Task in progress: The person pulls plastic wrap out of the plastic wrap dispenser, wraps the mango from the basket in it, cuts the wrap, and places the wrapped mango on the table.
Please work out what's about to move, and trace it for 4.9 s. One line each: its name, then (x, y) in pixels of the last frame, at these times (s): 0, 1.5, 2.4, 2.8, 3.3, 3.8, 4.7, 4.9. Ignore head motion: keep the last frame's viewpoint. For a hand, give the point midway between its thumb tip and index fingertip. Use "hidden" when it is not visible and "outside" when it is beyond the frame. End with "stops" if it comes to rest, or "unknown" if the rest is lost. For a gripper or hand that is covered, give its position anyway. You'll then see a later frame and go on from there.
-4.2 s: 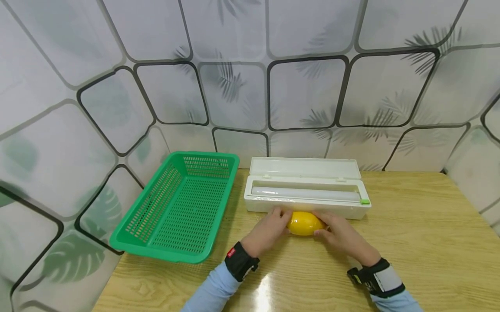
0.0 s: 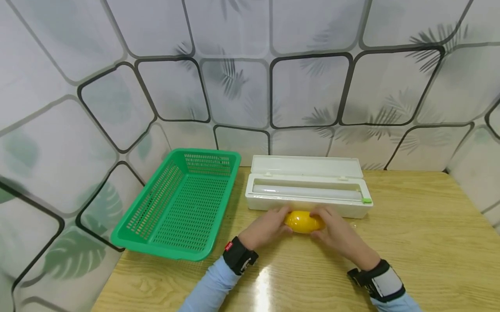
right hand: (311, 224) (313, 220) (313, 218) stops

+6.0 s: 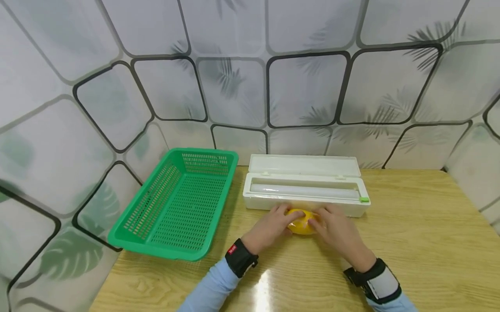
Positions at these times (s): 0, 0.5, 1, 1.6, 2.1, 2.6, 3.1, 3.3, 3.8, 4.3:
left hand: (298, 225) (294, 219) (294, 220) (293, 220) (292, 221) (291, 220) (289, 223) stops

